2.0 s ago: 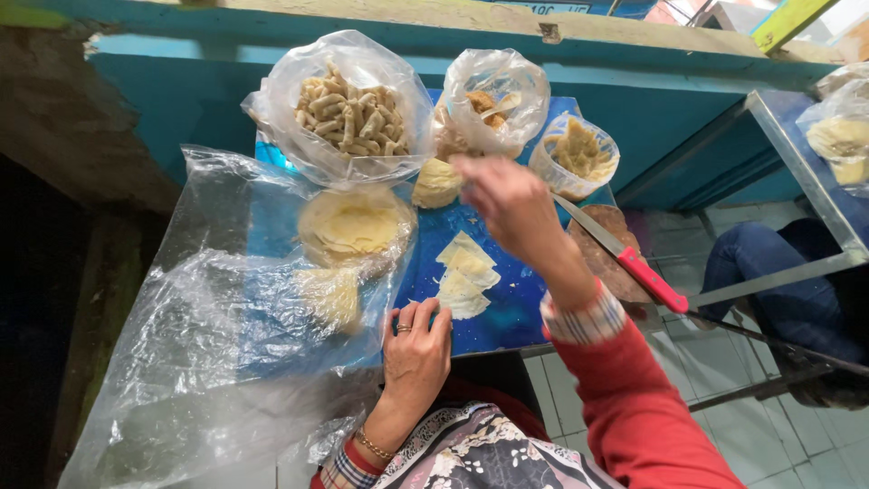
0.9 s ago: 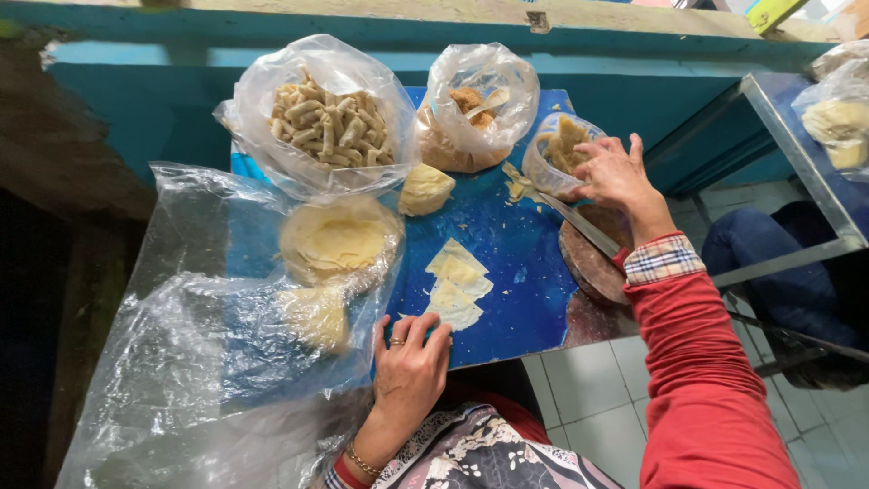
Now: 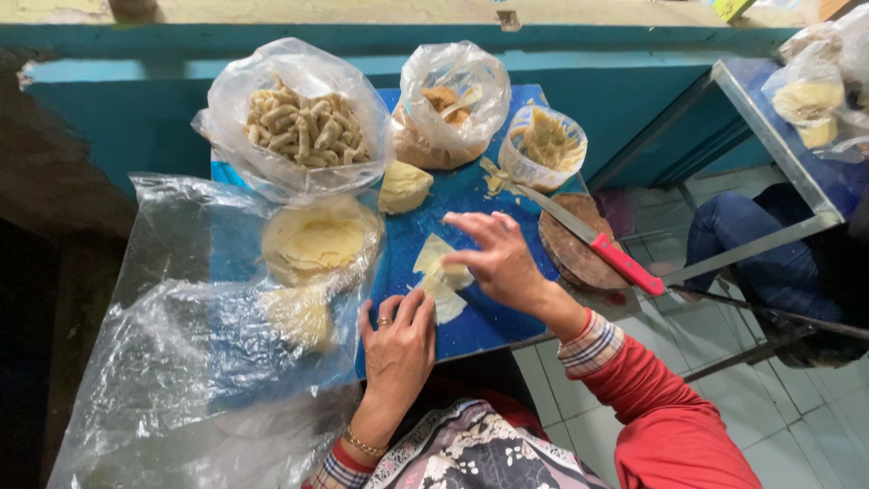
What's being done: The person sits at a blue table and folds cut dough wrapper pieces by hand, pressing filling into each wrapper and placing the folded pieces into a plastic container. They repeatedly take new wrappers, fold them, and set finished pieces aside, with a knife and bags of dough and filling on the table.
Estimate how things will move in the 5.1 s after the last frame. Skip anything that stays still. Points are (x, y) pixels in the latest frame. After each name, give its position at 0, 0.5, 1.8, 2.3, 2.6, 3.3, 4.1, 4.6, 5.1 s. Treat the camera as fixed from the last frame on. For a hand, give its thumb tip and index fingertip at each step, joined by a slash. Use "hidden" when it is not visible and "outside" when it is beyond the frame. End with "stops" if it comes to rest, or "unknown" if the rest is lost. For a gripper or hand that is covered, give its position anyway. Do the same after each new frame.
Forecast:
small metal spoon: (463, 101) (463, 101) hidden hidden (444, 97) (479, 125) (456, 288) (489, 161) hidden
left hand: (430, 320)/(429, 301) (436, 323)/(430, 301) (439, 329)/(437, 313) (437, 335)/(438, 320) (438, 335)/(439, 321) (431, 339)/(431, 322) (428, 327)/(431, 303) (417, 334)/(414, 314) (418, 335)/(410, 317)
right hand: (474, 258)/(448, 255) (529, 190)/(540, 160) (445, 88)/(444, 77) (444, 114)/(435, 98) (443, 105)/(448, 100) (499, 113)/(494, 115) (460, 287)/(458, 284) (521, 153)/(517, 156) (464, 198)/(466, 192)

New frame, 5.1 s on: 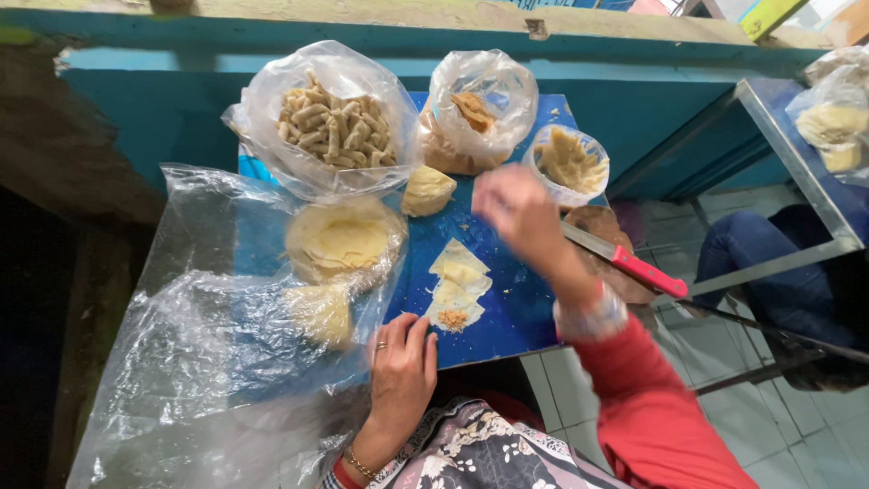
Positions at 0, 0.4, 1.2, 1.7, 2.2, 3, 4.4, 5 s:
left hand: (432, 339)/(425, 320) (428, 320)/(422, 314) (432, 320)/(429, 308) (422, 311)/(430, 291) (443, 336)/(438, 332) (450, 336)/(446, 337) (451, 335)/(447, 330) (449, 327)/(450, 324)
right hand: (486, 205)/(488, 199) (470, 311)/(477, 307) (449, 334)/(450, 312) (457, 307)/(455, 300) (458, 332)/(458, 326) (453, 331)/(457, 323) (457, 327)/(458, 322) (460, 321)/(461, 314)

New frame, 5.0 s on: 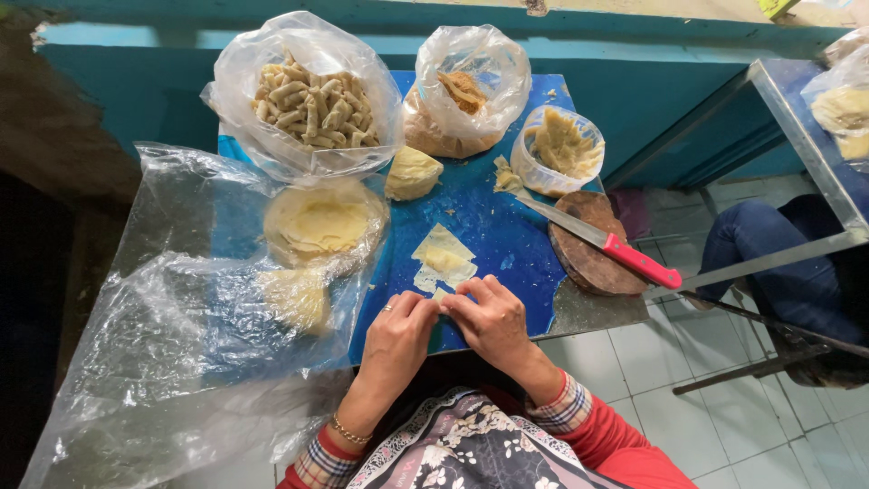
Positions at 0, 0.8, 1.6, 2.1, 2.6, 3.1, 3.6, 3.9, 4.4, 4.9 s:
pale yellow dough wrapper piece: (440, 297) hidden (340, 116) (433, 286) (457, 309) (465, 312) (462, 307) (455, 312) stops
left hand: (433, 314)/(434, 311) (425, 291)/(422, 295) (429, 296)/(425, 299) (439, 301)/(428, 281) (458, 320)/(456, 297) (458, 324)/(459, 299) (454, 319)/(442, 284) (453, 317)/(447, 293) (448, 318)/(445, 294) (442, 313)/(441, 291)
right hand: (445, 308)/(446, 302) (445, 253)/(444, 245) (334, 111)/(340, 103) (444, 288)/(440, 275) (476, 318)/(477, 303) (486, 315)/(482, 307) (537, 193)/(554, 159) (537, 187)/(547, 173) (546, 181)/(546, 178) (545, 178)/(551, 165)

